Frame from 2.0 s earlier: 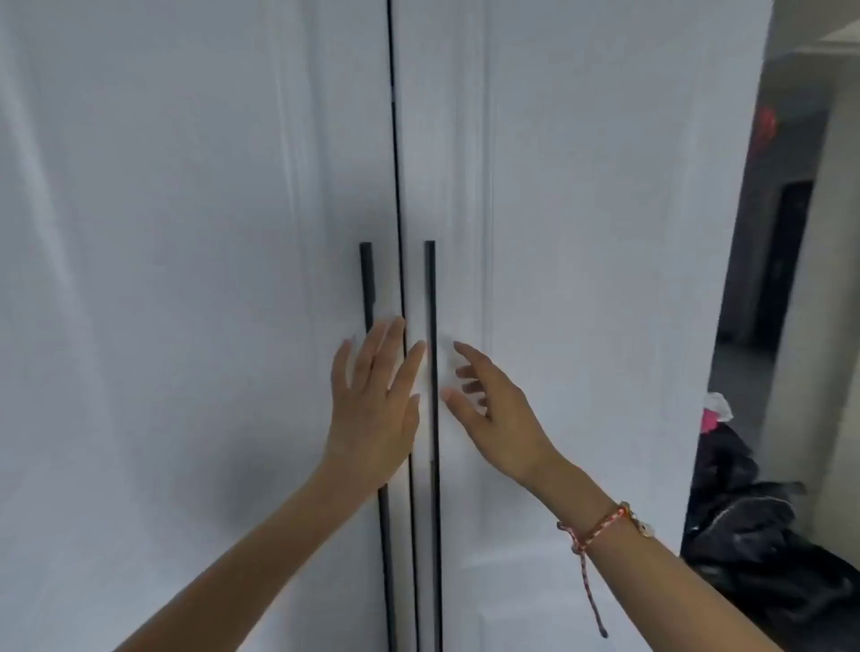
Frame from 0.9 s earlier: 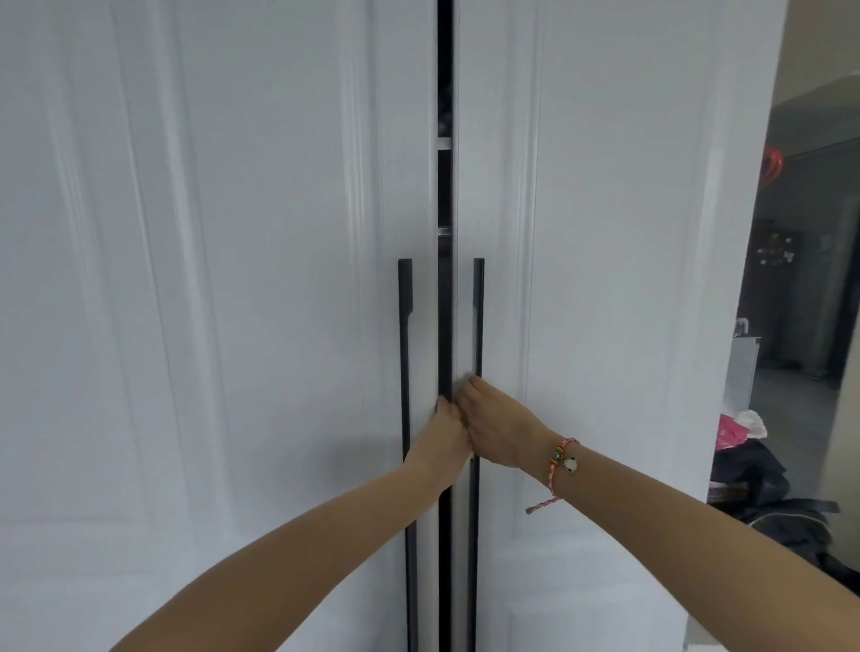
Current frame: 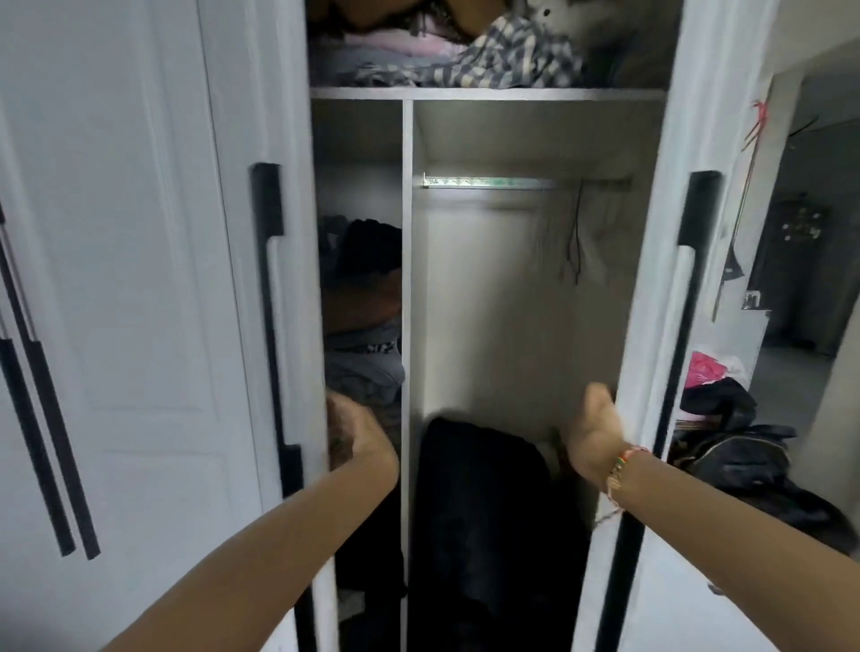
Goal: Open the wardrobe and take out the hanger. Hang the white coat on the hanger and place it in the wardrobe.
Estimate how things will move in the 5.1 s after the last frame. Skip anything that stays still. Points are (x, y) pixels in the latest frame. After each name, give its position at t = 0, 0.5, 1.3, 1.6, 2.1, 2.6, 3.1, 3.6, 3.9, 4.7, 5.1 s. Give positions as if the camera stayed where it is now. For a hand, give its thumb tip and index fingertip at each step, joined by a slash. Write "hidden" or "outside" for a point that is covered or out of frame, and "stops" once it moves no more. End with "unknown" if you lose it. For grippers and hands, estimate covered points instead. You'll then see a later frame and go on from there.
white wardrobe door with black handle: (271, 323) (223, 302) hidden hidden hidden hidden hidden hidden hidden hidden hidden
white wardrobe door with black handle: (672, 323) outside outside (795, 175) (795, 175) (795, 175) (795, 175) (795, 175) (795, 175) hidden hidden
light blue wire hanger: hidden (542, 237) (542, 237) (542, 237) (533, 231) (517, 219) (583, 292) outside hidden hidden hidden
left hand: (333, 439)/(319, 404) (614, 401)/(616, 351) (573, 314)/(566, 282) (557, 288)/(549, 261) (517, 263)/(523, 238) (519, 232)/(518, 224) (590, 259)/(584, 272) outside unknown
right hand: (575, 424)/(570, 413) (629, 422)/(637, 378) (688, 344)/(705, 295) (586, 299)/(602, 278) (526, 256)/(549, 250) (549, 234)/(541, 244) (665, 295)/(654, 304) outside unknown

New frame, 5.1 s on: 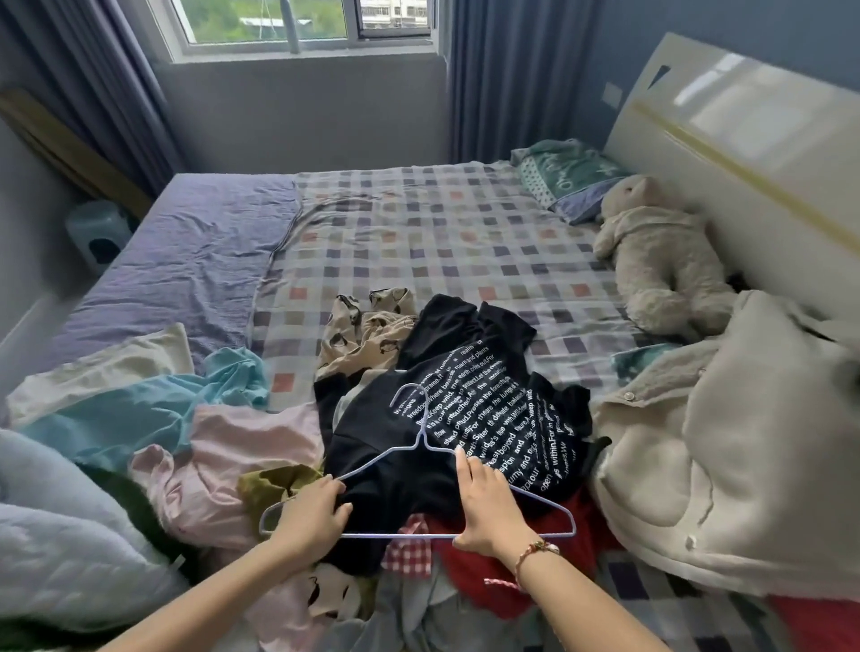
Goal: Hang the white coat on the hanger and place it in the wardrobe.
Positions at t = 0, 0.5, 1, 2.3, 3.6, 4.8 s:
light blue wire hanger: (419, 487) (449, 484) stops
off-white fleece coat: (739, 444) (739, 444) (825, 454) (854, 572) outside outside
left hand: (347, 500)/(343, 487) (529, 427)/(524, 414) (663, 423)/(659, 407) (777, 633)/(732, 630) (778, 541)/(773, 586) (65, 643)/(70, 619)
right hand: (452, 535)/(458, 441) (620, 450)/(648, 433) (768, 449)/(801, 449) (761, 512)/(763, 508) outside outside

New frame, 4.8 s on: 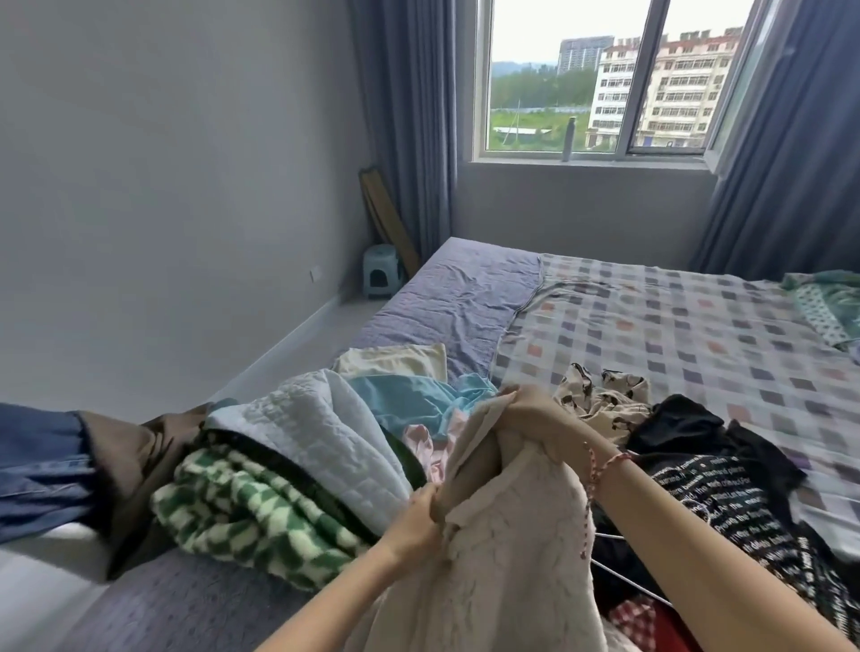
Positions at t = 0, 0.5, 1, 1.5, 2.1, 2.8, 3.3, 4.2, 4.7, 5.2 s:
light blue wire hanger: (621, 571) (621, 571) (621, 571) (621, 571) (695, 594) (556, 457) (458, 445) (320, 456) (330, 460) (355, 412)
off-white fleece coat: (497, 551) (553, 550) (512, 548) (466, 534) (472, 523) (456, 531) (415, 529) (384, 536) (358, 546) (389, 507)
left hand: (463, 519)/(453, 508) (527, 479)/(529, 494) (371, 550)/(373, 547) (434, 464)/(428, 456) (393, 462)/(392, 442) (361, 406)/(355, 407) (374, 421)/(360, 437) (280, 478)/(296, 454) (282, 459)/(283, 467) (271, 419)/(280, 407)
right hand: (475, 419)/(486, 412) (551, 442)/(550, 425) (564, 439)/(566, 422) (612, 480)/(627, 472) (682, 539)/(707, 552) (537, 408)/(553, 427) (406, 395)/(417, 351) (461, 434)/(471, 431) (470, 466)/(477, 456) (499, 387)/(501, 369)

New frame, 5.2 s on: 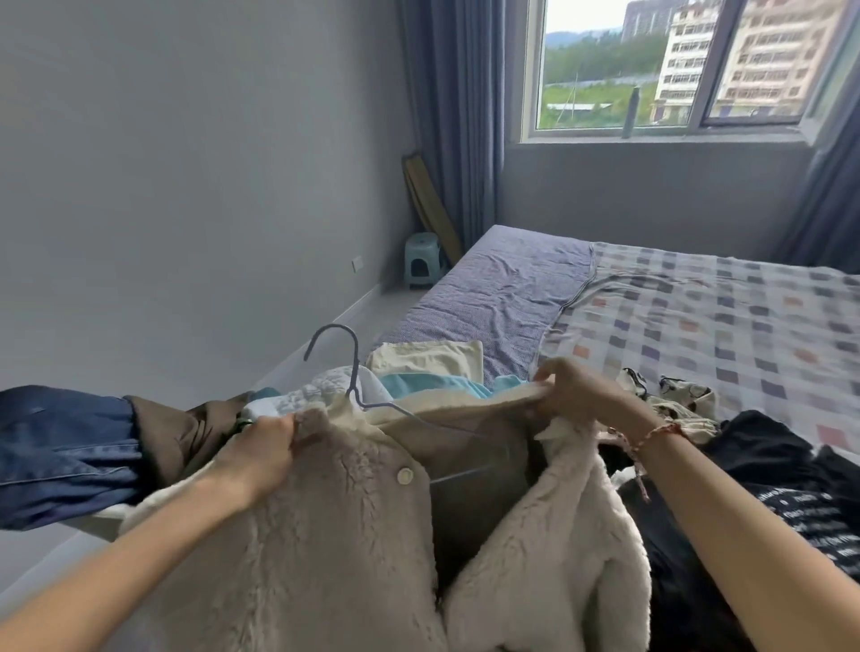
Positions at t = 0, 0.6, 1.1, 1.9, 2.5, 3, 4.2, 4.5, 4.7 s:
light blue wire hanger: (379, 419) (354, 356) (370, 394) (345, 375) (321, 343) (480, 351) (500, 432) stops
off-white fleece coat: (403, 538) (410, 492) (420, 515) (378, 496) (404, 507) (509, 470) (507, 514) stops
left hand: (283, 433)/(295, 417) (296, 374)/(303, 344) (333, 408)/(347, 398) (302, 380)/(313, 379) (247, 434)/(274, 377) (448, 375)/(451, 346) (477, 528)/(474, 539) (505, 501)/(505, 507) (543, 490)/(534, 503)
right hand: (534, 408)/(538, 386) (511, 371)/(541, 338) (487, 405)/(502, 416) (434, 436)/(416, 444) (526, 426)/(567, 437) (573, 394)/(585, 378) (539, 479)/(537, 495) (536, 497)/(528, 496) (538, 487)/(531, 489)

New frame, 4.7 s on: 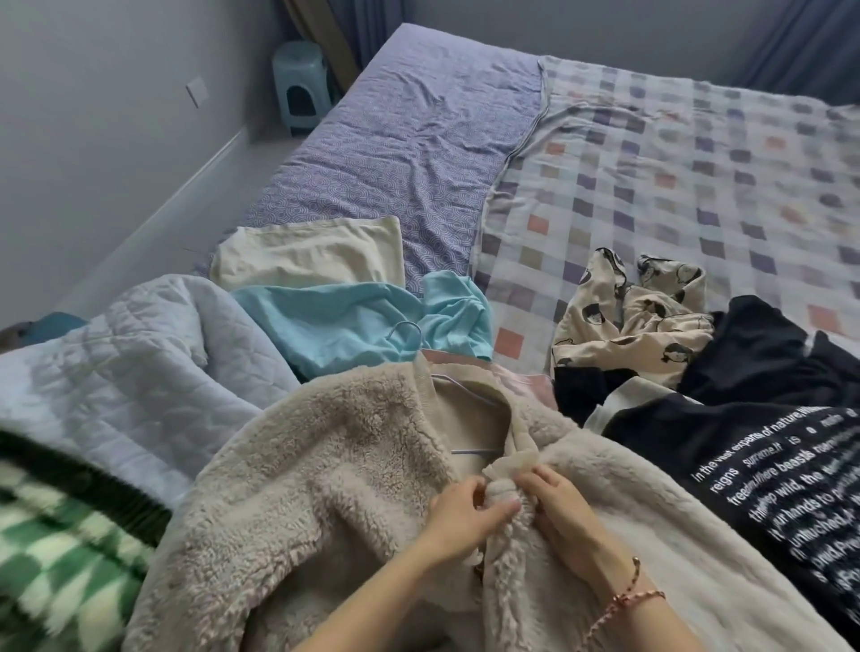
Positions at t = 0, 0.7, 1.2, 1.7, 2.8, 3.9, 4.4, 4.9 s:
off-white fleece coat: (464, 531) (471, 539) (460, 548) (463, 546) (458, 548) (472, 603) outside outside
left hand: (526, 499)/(504, 497) (489, 545)/(487, 541) (451, 514)/(447, 531) (429, 481)/(422, 469) (443, 496)/(445, 518) outside/(390, 596) outside outside
right hand: (509, 475)/(498, 477) (522, 461)/(523, 460) (462, 563)/(462, 563) (465, 519)/(462, 492) (459, 512)/(462, 526) (517, 628)/(521, 604) (541, 649)/(546, 651) outside

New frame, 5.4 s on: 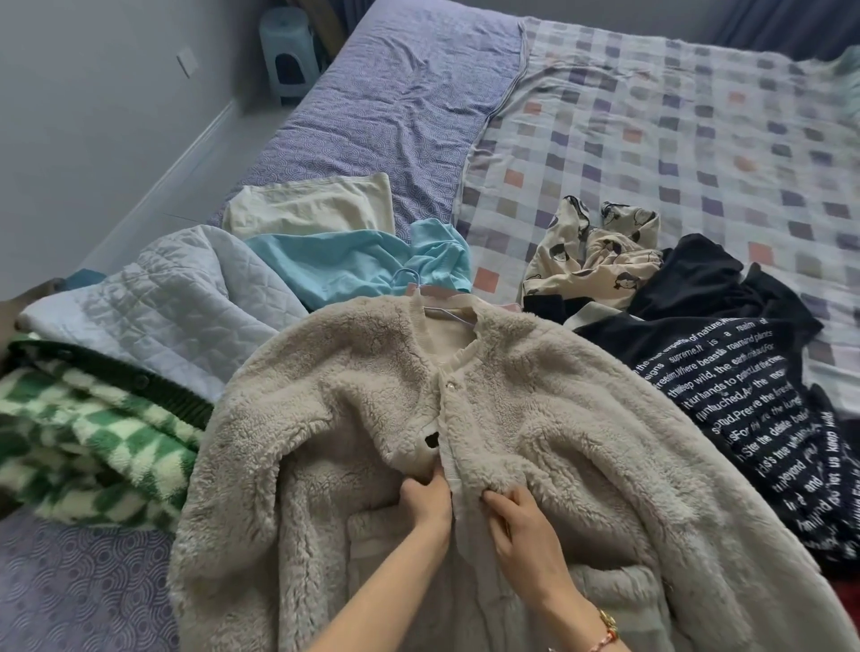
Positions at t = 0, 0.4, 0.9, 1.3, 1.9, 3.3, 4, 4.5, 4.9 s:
off-white fleece coat: (464, 484) (467, 500) (469, 505) (484, 541) (470, 530) (469, 521) (467, 522) (467, 523) (459, 527)
left hand: (448, 457)/(438, 483) (392, 511)/(398, 525) (494, 569)/(453, 522) outside/(416, 634) (444, 542)/(442, 512) (448, 543)/(461, 540) (456, 534)/(458, 569) (455, 529)/(455, 537) outside
right hand: (485, 503)/(474, 488) (469, 563)/(484, 572) (538, 546)/(523, 533) (510, 572)/(500, 550) (497, 589)/(511, 598) (469, 537)/(458, 545) (461, 551)/(464, 563) (468, 546)/(477, 556) (493, 638)/(480, 623)

